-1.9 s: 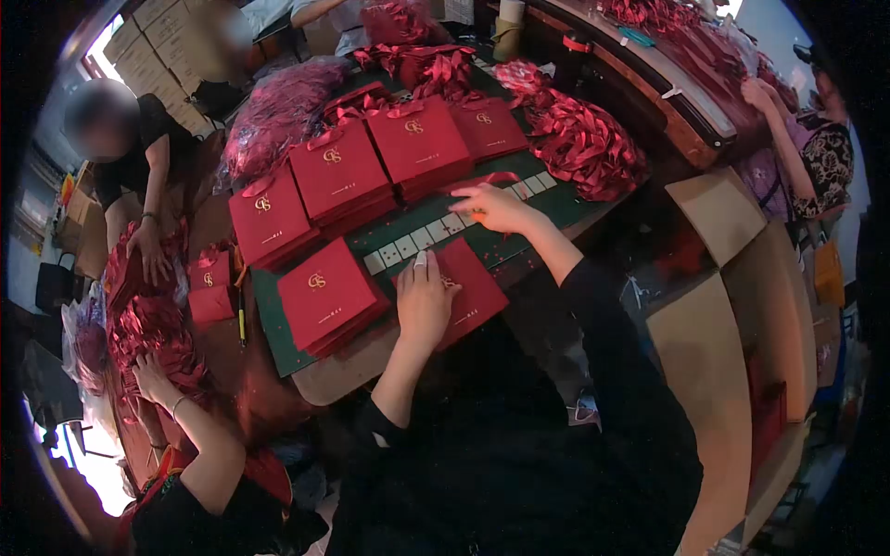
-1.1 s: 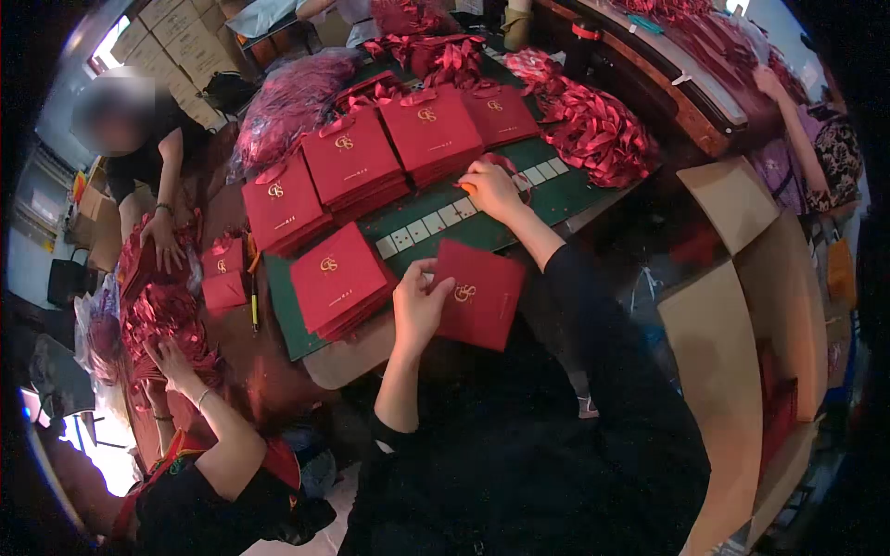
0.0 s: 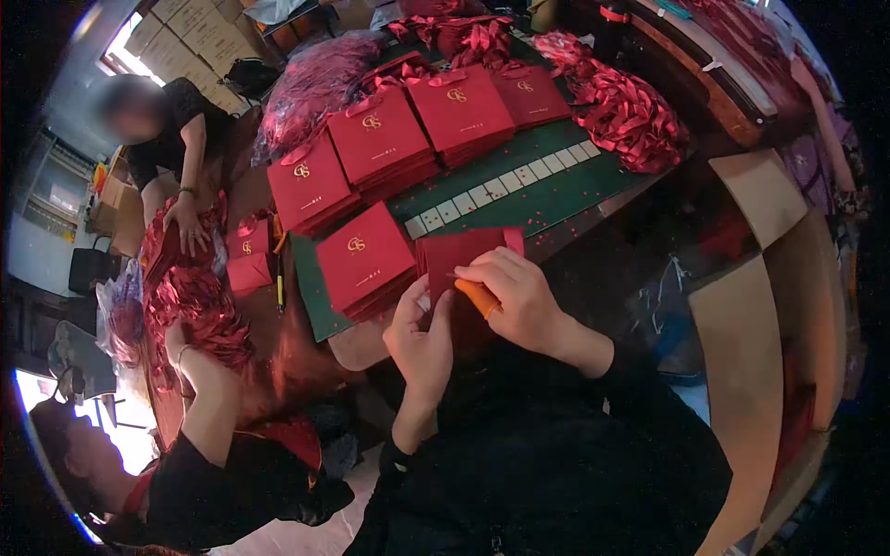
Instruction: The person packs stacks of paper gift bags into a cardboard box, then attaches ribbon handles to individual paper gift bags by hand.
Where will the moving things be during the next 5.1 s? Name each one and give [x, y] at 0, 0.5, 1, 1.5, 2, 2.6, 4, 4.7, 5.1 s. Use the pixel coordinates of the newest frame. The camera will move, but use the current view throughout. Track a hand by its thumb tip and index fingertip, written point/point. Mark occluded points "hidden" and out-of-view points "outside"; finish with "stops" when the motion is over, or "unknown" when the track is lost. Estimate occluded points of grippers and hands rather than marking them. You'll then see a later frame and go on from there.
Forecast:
red paper gift bag: [466, 278] [466, 272] [471, 312] [461, 317] [445, 330] [434, 325] [405, 272] [416, 262] [418, 262]
red satin ribbon: [513, 242] [508, 243] [542, 247] [460, 298] [429, 301] [421, 292] [435, 301] [420, 249] [429, 250]
left hand: [445, 294]/[429, 274] [448, 296]/[437, 269] [427, 301]/[426, 277] [428, 307]/[431, 296] [387, 305]/[389, 296] [326, 291]/[336, 283] [371, 305]/[364, 293] [399, 311]/[387, 284] [397, 323]/[386, 288]
right hand: [475, 288]/[463, 272] [466, 288]/[469, 279] [456, 289]/[460, 278] [460, 311]/[464, 286] [463, 310]/[463, 298] [472, 299]/[474, 292] [537, 373]/[517, 383] [431, 278]/[418, 258] [429, 295]/[419, 280]

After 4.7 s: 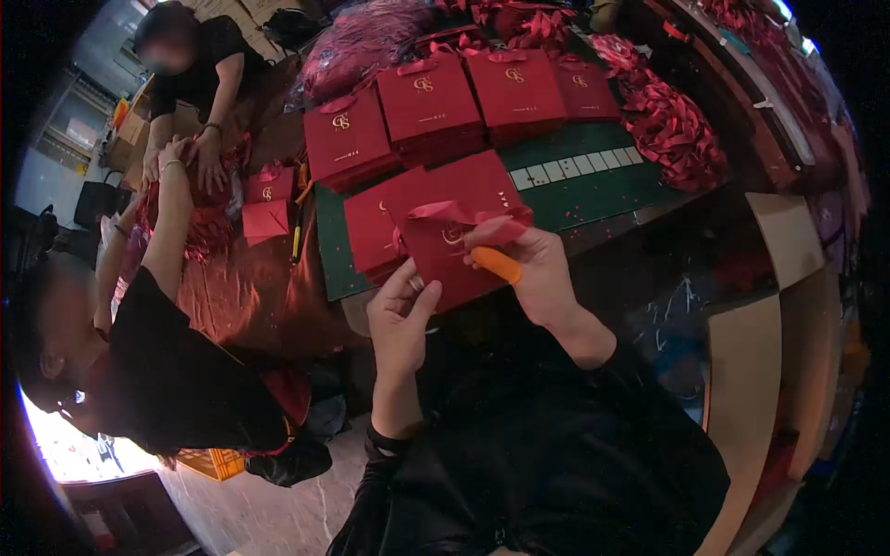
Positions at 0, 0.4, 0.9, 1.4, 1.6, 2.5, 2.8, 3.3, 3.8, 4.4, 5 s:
red paper gift bag: [462, 234] [464, 233] [450, 225] [449, 226] [450, 225] [458, 229] [476, 246] [467, 257] [499, 254] [523, 245] [581, 223]
red satin ribbon: [473, 220] [482, 222] [479, 226] [483, 228] [484, 228] [509, 231] [510, 257] [457, 283] [402, 291] [397, 265] [460, 254]
left hand: [435, 282]/[426, 251] [431, 294]/[424, 255] [424, 293]/[418, 268] [432, 294]/[432, 279] [434, 296]/[433, 283] [427, 300]/[425, 293] [418, 300]/[415, 296] [389, 289]/[398, 293] [325, 284]/[342, 274] [336, 290]/[351, 287] [379, 279]/[367, 250]
right hand: [479, 252]/[469, 229] [473, 270]/[467, 252] [471, 290]/[458, 276] [467, 295]/[460, 280] [471, 292]/[464, 276] [481, 313]/[486, 269] [511, 261]/[495, 230] [506, 270]/[497, 229] [534, 259]/[524, 220] [561, 258]/[553, 210] [610, 247]/[605, 210]

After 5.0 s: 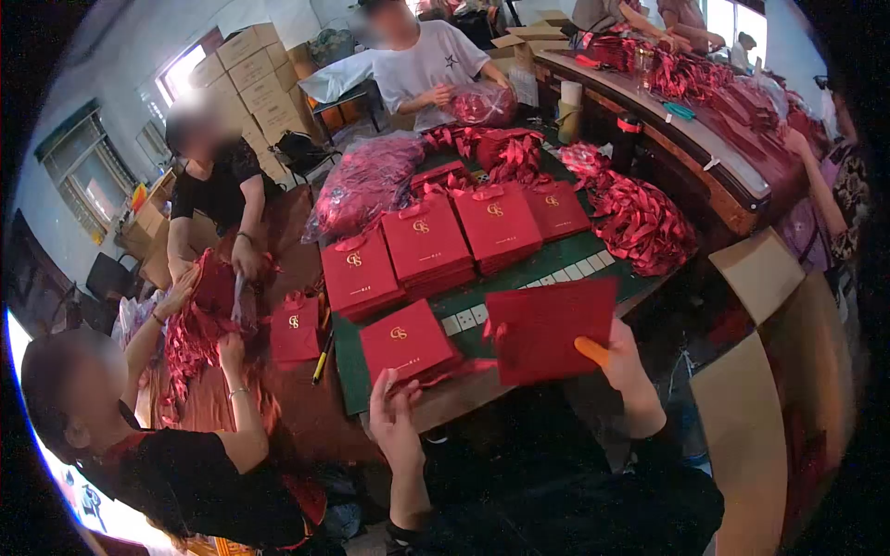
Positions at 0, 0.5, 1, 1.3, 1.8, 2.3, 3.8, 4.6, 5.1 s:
red paper gift bag: [551, 331] [492, 409] [527, 396] [526, 404] [520, 407] [504, 416] [503, 424] stops
red satin ribbon: [459, 368] [453, 398] [498, 342] [488, 358] [472, 382] [454, 396] stops
red satin ribbon: hidden hidden hidden hidden hidden hidden [539, 273] [561, 268] [553, 209]
left hand: [396, 391]/[385, 369] [464, 412]/[450, 379] [502, 419]/[498, 392] [490, 397]/[478, 373] [484, 396]/[472, 393] [473, 410]/[465, 407] stops
right hand: [576, 344]/[569, 317] [556, 356]/[538, 315] [533, 377]/[513, 345] [518, 386]/[502, 355] [518, 389]/[499, 364] [593, 241]/[590, 226] [561, 279]/[552, 275] [520, 281]/[521, 276] [565, 165]/[558, 157]

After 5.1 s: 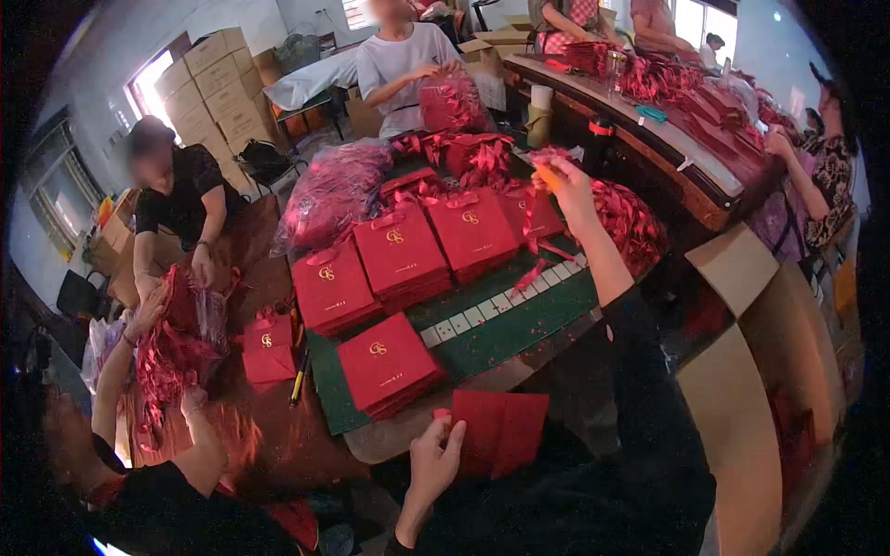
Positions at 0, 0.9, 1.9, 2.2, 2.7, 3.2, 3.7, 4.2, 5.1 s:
red paper gift bag: [496, 434] [474, 384] [468, 372] [474, 374] [466, 371] [473, 380] [469, 396] [476, 437] [489, 414]
red satin ribbon: [441, 414] [416, 378] [418, 386] [421, 385] [419, 390] [417, 396] [415, 402] [429, 413] [431, 381]
red satin ribbon: [533, 215] [491, 393] [518, 374] [524, 368] hidden hidden hidden [462, 430] [482, 401]
left hand: [462, 425]/[456, 424] [433, 391]/[425, 376] [445, 397]/[438, 375] [440, 400]/[435, 378] [438, 401]/[436, 377] [439, 401]/[440, 390] [449, 408]/[447, 404] [439, 423]/[438, 423] [405, 415]/[412, 393]
right hand: [544, 171]/[537, 163] [494, 395]/[490, 387] [462, 387]/[463, 389] [463, 392]/[466, 389] [457, 398]/[457, 394] [472, 403]/[470, 397] [472, 419]/[475, 410] [480, 418]/[476, 408] [498, 386]/[500, 379]

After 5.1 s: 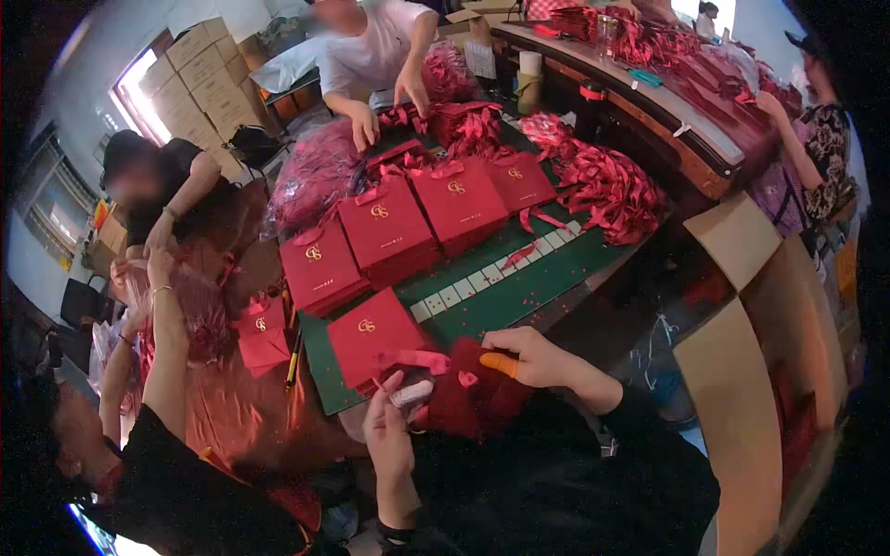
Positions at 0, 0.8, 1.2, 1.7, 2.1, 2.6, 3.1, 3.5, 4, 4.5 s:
red paper gift bag: [476, 392] [470, 367] [471, 364] [448, 356] [438, 347] [445, 361] [511, 408] [486, 369] [449, 345] [447, 343]
red satin ribbon: [414, 359] [429, 365] [438, 365] [420, 355] [406, 344] [385, 350] [453, 386] [433, 356] [394, 335] [393, 336]
red satin ribbon: [467, 378] [464, 377] [465, 375] [466, 371] [461, 378] [460, 392] [513, 378] [516, 351] [468, 308] [467, 325]
left hand: [389, 396]/[397, 372] [448, 388]/[442, 383] [448, 380]/[441, 379] [436, 378]/[430, 372] [425, 375]/[417, 371] [400, 366]/[394, 366] [482, 417]/[483, 401] [458, 412]/[448, 387] [423, 386]/[417, 357] [429, 387]/[424, 365]
right hand: [483, 363]/[486, 355] [470, 384]/[473, 364] [483, 386]/[482, 378] [480, 383]/[485, 377] [481, 396]/[488, 390] [523, 443]/[515, 449] [493, 401]/[486, 414] [501, 368]/[485, 369] [448, 365]/[444, 350] [442, 381]/[444, 374]

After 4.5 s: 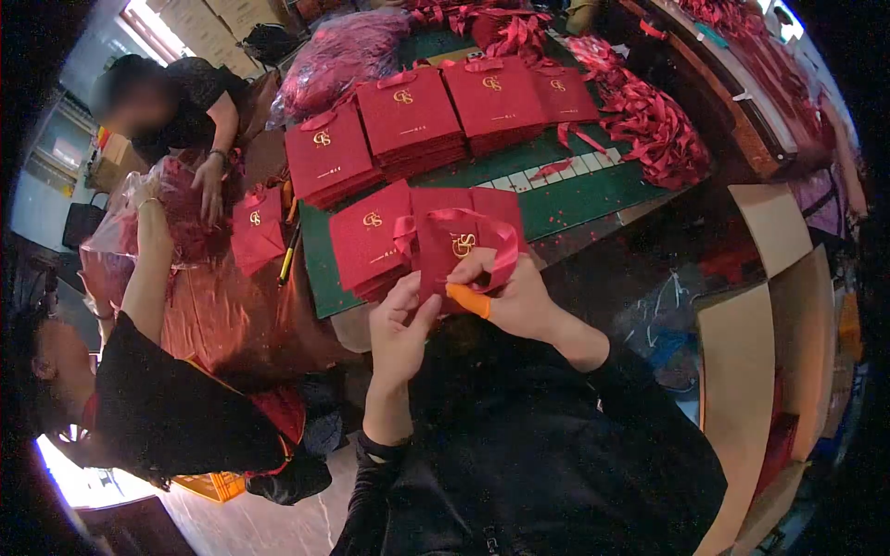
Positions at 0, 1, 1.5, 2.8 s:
red paper gift bag: [466, 247] [461, 260] [474, 264] [534, 203]
red satin ribbon: [403, 232] [391, 261] [384, 277] [433, 221]
red satin ribbon: [494, 229] [462, 252] [479, 234] [474, 285]
left hand: [437, 298]/[435, 271] [417, 311]/[411, 283] [440, 316]/[439, 309] [404, 329]/[398, 324]
right hand: [455, 293]/[458, 284] [466, 338]/[462, 276] [501, 310]/[481, 291] [566, 246]/[555, 223]

